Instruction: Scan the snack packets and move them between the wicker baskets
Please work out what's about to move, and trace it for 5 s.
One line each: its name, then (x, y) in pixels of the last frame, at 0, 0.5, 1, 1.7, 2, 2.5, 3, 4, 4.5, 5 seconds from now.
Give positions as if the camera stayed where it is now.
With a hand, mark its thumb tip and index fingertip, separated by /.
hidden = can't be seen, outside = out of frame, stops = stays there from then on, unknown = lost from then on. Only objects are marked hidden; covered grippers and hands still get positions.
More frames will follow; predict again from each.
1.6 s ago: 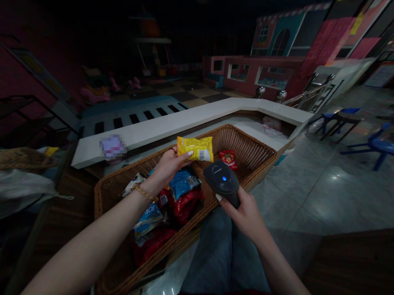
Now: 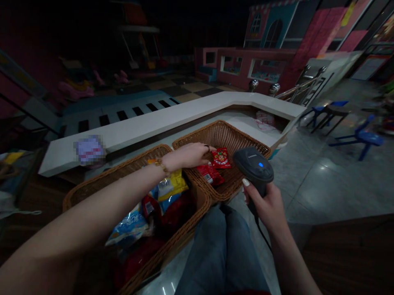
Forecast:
handheld barcode scanner: (254, 168) (252, 165) (250, 166) (239, 178) (225, 184) (212, 188) (210, 189) (237, 177) (255, 169) (254, 169)
red snack packet: (220, 157) (223, 156) (221, 159) (184, 153) (176, 157) (175, 158) (173, 156) (162, 220) stops
left hand: (210, 164)/(216, 154) (224, 169)/(227, 160) (220, 162)/(224, 161) (188, 153)/(189, 149) (180, 158)/(181, 154) (182, 165)/(181, 155) (179, 161)/(177, 154) (148, 143)/(144, 134) (214, 169)/(213, 166) (218, 167)/(213, 163)
right hand: (242, 180)/(246, 189) (242, 177)/(243, 183) (241, 180)/(243, 185) (231, 196)/(233, 197) (221, 206)/(221, 204) (210, 211)/(206, 200) (208, 212)/(205, 203) (227, 198)/(232, 201) (243, 184)/(246, 190) (244, 182)/(246, 189)

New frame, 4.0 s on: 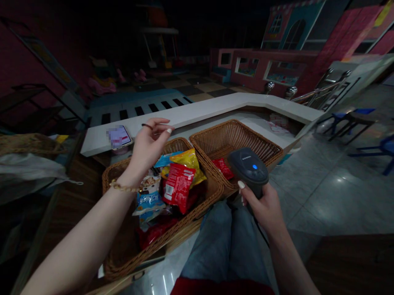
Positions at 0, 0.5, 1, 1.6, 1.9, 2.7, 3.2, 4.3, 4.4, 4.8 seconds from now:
handheld barcode scanner: (249, 168) (265, 163) (264, 164) (250, 170) (233, 176) (226, 178) (235, 178) (232, 179) stops
red snack packet: (222, 168) (224, 167) (221, 168) (204, 145) (194, 146) (189, 147) (168, 158) (168, 158) (168, 158) (176, 155)
left hand: (174, 132)/(170, 123) (225, 163)/(224, 160) (228, 163)/(224, 158) (202, 143)/(197, 146) (191, 147)/(187, 150) (187, 146)/(185, 146) (151, 128)/(148, 128) (172, 144)/(168, 147) (171, 144)/(172, 143) (176, 154)/(178, 150)
right hand: (238, 185)/(242, 190) (254, 175)/(256, 182) (254, 175)/(255, 182) (242, 187)/(243, 190) (230, 196)/(228, 191) (223, 198)/(220, 192) (229, 197)/(229, 193) (224, 194)/(224, 191) stops

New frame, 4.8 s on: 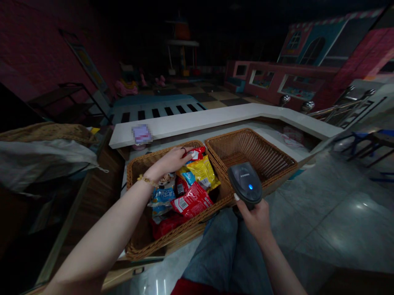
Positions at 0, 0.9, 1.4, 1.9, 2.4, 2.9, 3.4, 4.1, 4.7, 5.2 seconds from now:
handheld barcode scanner: (246, 184) (243, 179) (225, 182) (227, 182) (241, 175) (246, 180) (235, 186) (231, 188) (244, 184) (243, 182)
yellow snack packet: (203, 172) (203, 172) (203, 172) (203, 172) (203, 172) (203, 172) (202, 162) (206, 152) (235, 161) (235, 161)
red snack packet: (195, 154) (192, 149) (200, 147) (204, 149) (212, 147) (238, 164) stops
left hand: (194, 153)/(195, 150) (195, 141)/(188, 139) (202, 147)/(198, 139) (205, 151)/(201, 140) (208, 148)/(205, 141) (205, 172)/(199, 165) (203, 149)/(194, 148) (199, 143)/(189, 144) (208, 155)/(208, 152) (191, 167)/(197, 154)
right hand: (237, 197)/(237, 194) (234, 195)/(234, 191) (223, 199)/(221, 193) (223, 198)/(222, 195) (230, 192)/(227, 193) (237, 197)/(236, 197) (233, 206)/(230, 199) (229, 207)/(226, 201) (239, 202)/(238, 201) (239, 201)/(238, 197)

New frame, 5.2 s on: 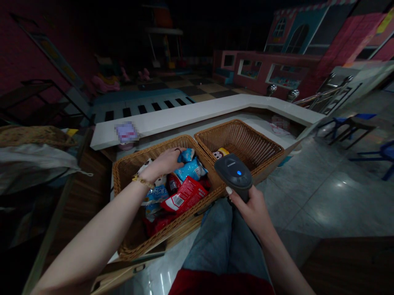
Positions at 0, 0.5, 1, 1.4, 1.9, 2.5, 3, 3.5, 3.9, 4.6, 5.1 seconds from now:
handheld barcode scanner: (233, 173) (232, 173) (230, 174) (227, 175) (213, 180) (215, 178) (224, 179) (230, 178) (228, 177) (221, 176) (216, 175)
light blue snack packet: (187, 155) (184, 157) (183, 163) (187, 145) (197, 146) (196, 146) (196, 145) (231, 160) stops
light blue snack packet: (191, 170) (191, 170) (191, 170) (191, 170) (191, 170) (191, 170) (191, 170) (191, 170) (191, 175) (184, 153) (189, 153)
left hand: (182, 163)/(187, 150) (188, 155)/(186, 148) (188, 164)/(186, 159) (191, 147)/(188, 142) (195, 146)/(192, 144) (196, 146)/(191, 144) (195, 142)/(190, 142) (197, 159)/(191, 152) (194, 172)/(190, 167) (189, 148)/(184, 141) (193, 148)/(189, 140)
right hand: (229, 192)/(229, 188) (228, 191)/(228, 189) (227, 192)/(226, 189) (225, 193)/(223, 188) (215, 198)/(213, 191) (215, 196)/(213, 189) (223, 197)/(220, 188) (228, 196)/(226, 189) (226, 195)/(225, 190) (220, 194)/(217, 184) (215, 193)/(212, 183)

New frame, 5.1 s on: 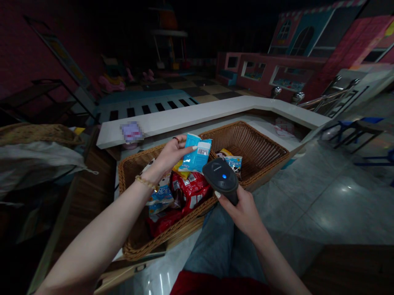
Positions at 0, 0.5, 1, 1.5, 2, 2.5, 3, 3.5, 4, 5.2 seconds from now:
handheld barcode scanner: (221, 177) (222, 176) (227, 176) (236, 179) (231, 180) (232, 178) (225, 175) (226, 172) (243, 172) (235, 175)
red snack packet: (194, 184) (194, 184) (194, 184) (194, 184) (194, 184) (194, 184) (194, 184) (194, 184) (194, 184) (198, 177)
light blue snack packet: (196, 154) (197, 152) (195, 151) (229, 155) stops
yellow snack packet: (181, 170) (181, 170) (181, 170) (181, 170) (192, 163) (188, 145) (201, 139) (202, 142) (218, 149) (224, 154)
left hand: (198, 148)/(194, 141) (199, 149)/(196, 141) (197, 145)/(194, 140) (203, 148)/(203, 141) (193, 172)/(191, 159) (186, 155)/(188, 140) (197, 153)/(202, 133) (199, 155)/(203, 136) (211, 159)/(221, 145) (192, 187)/(195, 173)
right hand: (219, 195)/(217, 185) (220, 194)/(219, 186) (225, 194)/(223, 186) (232, 197)/(231, 191) (229, 199)/(227, 191) (229, 197)/(227, 190) (224, 193)/(221, 182) (224, 191)/(222, 185) (237, 191)/(237, 186) (231, 195)/(231, 190)

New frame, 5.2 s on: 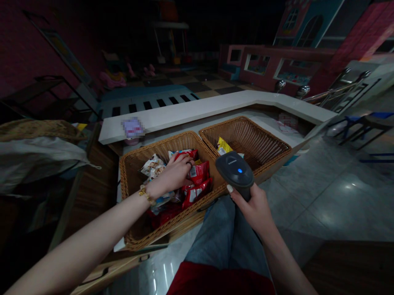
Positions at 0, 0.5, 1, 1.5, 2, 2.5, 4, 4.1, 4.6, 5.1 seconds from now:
handheld barcode scanner: (235, 170) (222, 175) (210, 180) (217, 179) (244, 171) (240, 172) (210, 180) (211, 180) (212, 180) (241, 170)
red snack packet: (198, 172) (192, 151) (192, 151) (190, 149) (224, 142) (233, 148) stops
red snack packet: (196, 193) (196, 193) (196, 193) (196, 193) (196, 193) (196, 193) (195, 157) (195, 157) (194, 157) (202, 143)
left hand: (192, 182)/(195, 169) (191, 162)/(188, 147) (191, 161)/(190, 148) (188, 159)/(184, 145) (216, 144)/(214, 125) (204, 192)/(196, 183) (189, 154)/(191, 153) (189, 154)/(191, 153) (190, 154)/(192, 153) (198, 139)/(202, 139)
right hand: (230, 190)/(230, 185) (220, 194)/(218, 185) (213, 198)/(209, 193) (219, 197)/(215, 190) (238, 190)/(238, 189) (234, 191)/(235, 187) (212, 198)/(211, 193) (212, 198)/(211, 193) (213, 198)/(211, 193) (235, 190)/(236, 187)

